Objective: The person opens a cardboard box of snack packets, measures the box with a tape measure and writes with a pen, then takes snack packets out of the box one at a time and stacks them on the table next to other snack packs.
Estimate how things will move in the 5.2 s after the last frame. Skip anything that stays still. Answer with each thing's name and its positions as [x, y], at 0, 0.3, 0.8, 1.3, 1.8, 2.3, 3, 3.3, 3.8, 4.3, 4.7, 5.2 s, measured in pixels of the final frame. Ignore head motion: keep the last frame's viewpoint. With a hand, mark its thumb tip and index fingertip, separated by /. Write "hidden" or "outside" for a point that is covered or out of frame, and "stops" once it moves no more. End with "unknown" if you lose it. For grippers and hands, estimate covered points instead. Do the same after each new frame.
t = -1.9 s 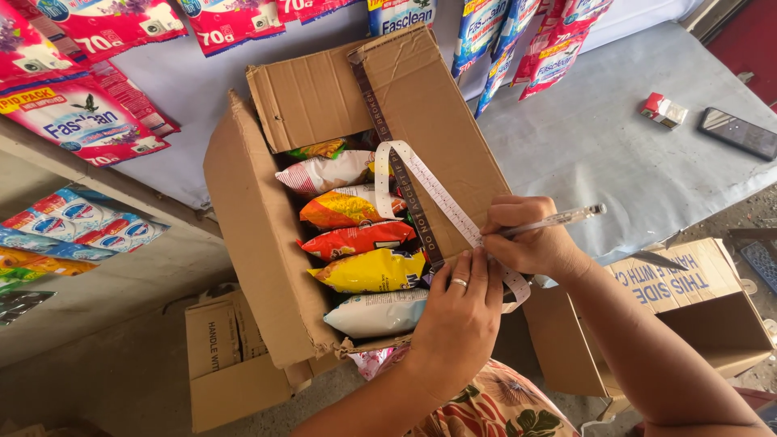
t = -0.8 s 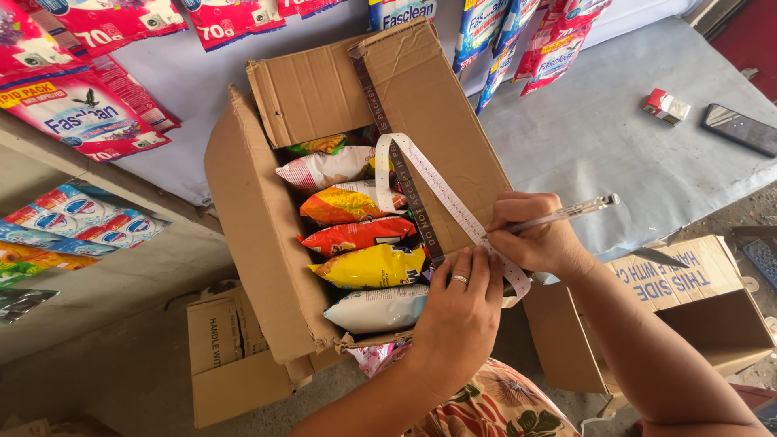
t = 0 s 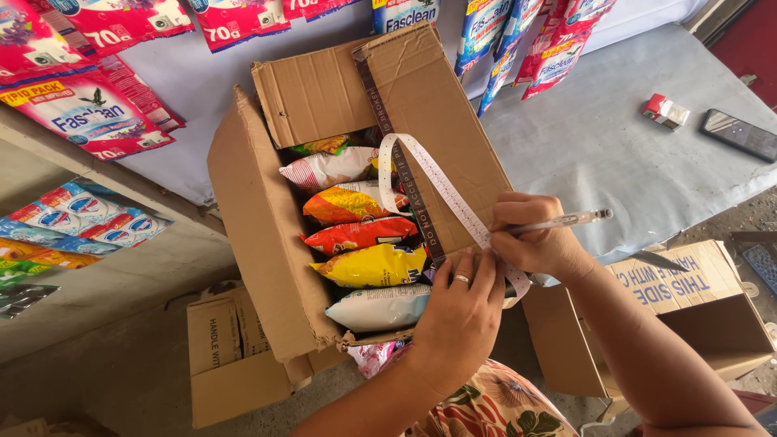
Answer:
clear ballpoint pen: [554, 222] [561, 213] [552, 219] [553, 218] [566, 208] [553, 224] [557, 222] [583, 183] [442, 174] [507, 297] [473, 302] [538, 311]
long white tape strip: [439, 181] [435, 184] [435, 182] [434, 182] [432, 184] [432, 184] [441, 183] [441, 184] [436, 186] [447, 247] [433, 289] [420, 324]
left hand: [492, 302]/[493, 257] [490, 300]/[489, 255] [490, 299]/[492, 256] [490, 300]/[490, 256] [489, 300]/[490, 255] [492, 300]/[493, 256] [492, 301]/[490, 255] [491, 301]/[487, 254] [499, 300]/[491, 257] [450, 282]/[442, 255] [445, 316]/[433, 300] [398, 366]/[405, 355]
right hand: [504, 233]/[508, 235] [504, 233]/[507, 236] [500, 235]/[509, 237] [502, 233]/[510, 234] [507, 231]/[510, 232] [503, 237]/[510, 241] [507, 237]/[511, 238] [512, 198]/[506, 199] [426, 182]/[439, 158] [483, 306]/[502, 284] [453, 298]/[464, 293] [494, 287]/[506, 286]

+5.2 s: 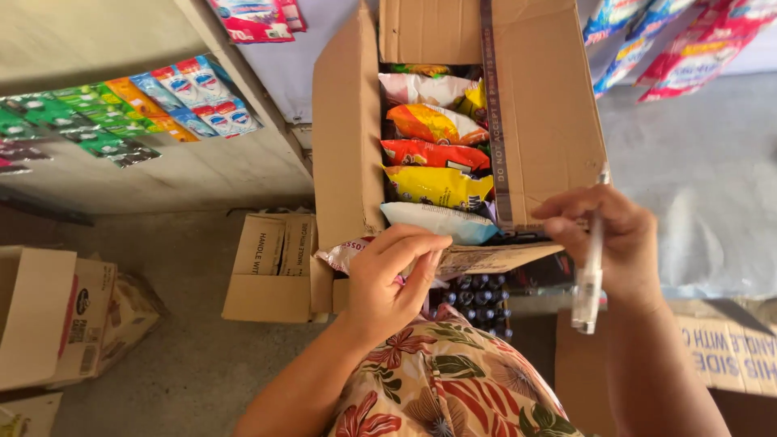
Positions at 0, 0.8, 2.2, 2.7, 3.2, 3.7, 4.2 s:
clear ballpoint pen: [594, 251] [577, 353] hidden [445, 269] [435, 336] [541, 300] [542, 309]
long white tape strip: [458, 261] [430, 305] [430, 305] [410, 274] outside [159, 428] [233, 302]
left hand: [437, 252]/[448, 240] [386, 368]/[389, 348] unknown
right hand: [553, 217]/[566, 221] [579, 319]/[558, 300] [437, 281]/[433, 282] [445, 276]/[446, 275] [419, 345]/[415, 331] [490, 304]/[490, 298] [493, 276]/[487, 261]

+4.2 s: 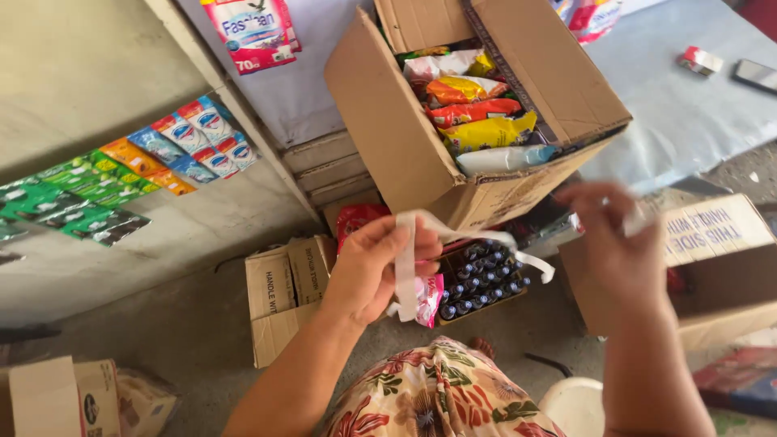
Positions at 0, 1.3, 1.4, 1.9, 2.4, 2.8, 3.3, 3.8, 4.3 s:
clear ballpoint pen: [631, 218] [687, 86] outside outside [752, 59] [763, 70] [730, 90] [665, 124] [607, 185]
long white tape strip: [455, 233] [649, 129] [706, 85] outside [750, 51] outside outside [681, 155] [724, 185]
left hand: [404, 230]/[421, 224] [522, 211]/[518, 197] [511, 217]/[508, 204] [519, 252]/[526, 229] [528, 243]/[538, 227] [541, 259]/[545, 223] [535, 266]/[539, 228] [532, 259]/[534, 226] [517, 264]/[516, 238]
right hand: [572, 208]/[560, 197] [630, 156]/[616, 163] [731, 106]/[695, 112] outside [702, 84]/[691, 106] [713, 78]/[711, 98] [682, 99]/[680, 111] [624, 159]/[627, 146] [582, 225]/[582, 227]

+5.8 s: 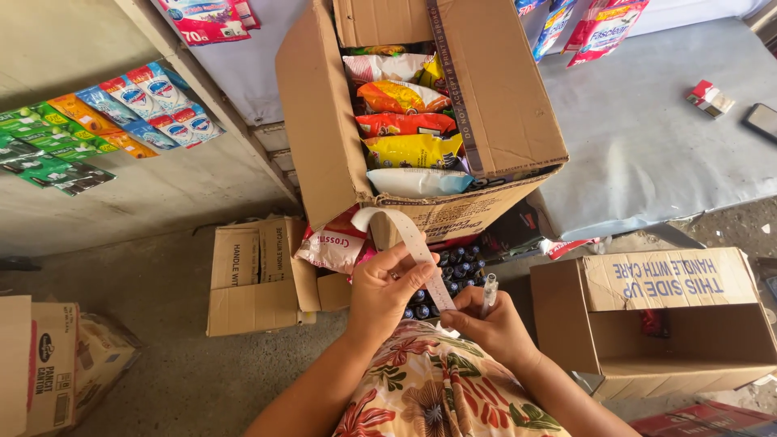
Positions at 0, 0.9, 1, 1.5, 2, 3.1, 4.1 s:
clear ballpoint pen: [488, 297] [556, 167] [565, 150] [615, 54] [546, 146] outside [455, 45]
long white tape strip: [419, 249] [384, 257] [375, 244] [368, 247] [395, 255] [358, 245] [394, 196]
yellow Moby snack packet: [413, 151] [413, 151] [413, 151] [413, 151] [413, 151] [413, 66] [445, 88]
cardboard box of snack packets: [419, 115] [403, 108] [399, 106] [425, 98] [409, 119] stops
left hand: [427, 266]/[426, 239] [393, 281]/[399, 277] [384, 274]/[391, 271] [377, 260]/[382, 256] [405, 262]/[406, 252] [354, 244]/[364, 236] [403, 211]/[416, 209]
right hand: [447, 316]/[452, 317] [446, 164]/[444, 141] [438, 167]/[435, 128] [616, 81]/[629, 65] [552, 165]/[541, 158] [471, 41]/[457, 30] [481, 52]/[465, 38]

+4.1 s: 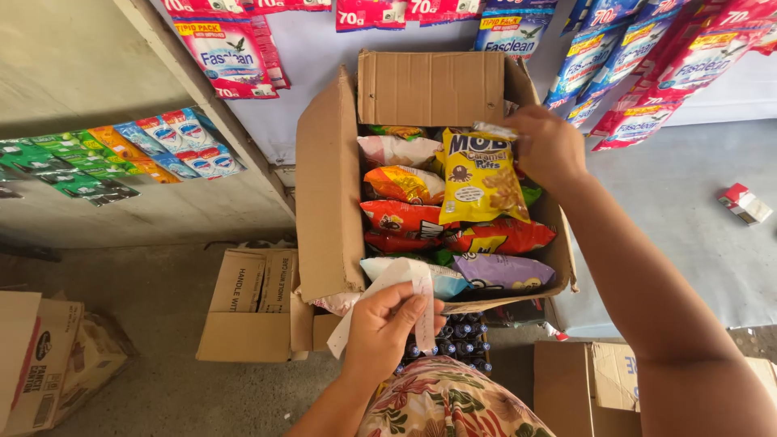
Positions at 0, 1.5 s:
clear ballpoint pen: [498, 130] [475, 182]
long white tape strip: [413, 279] [404, 262]
left hand: [420, 299]/[433, 295] [408, 302]/[414, 293]
right hand: [524, 141]/[509, 126] [501, 167]/[490, 157]

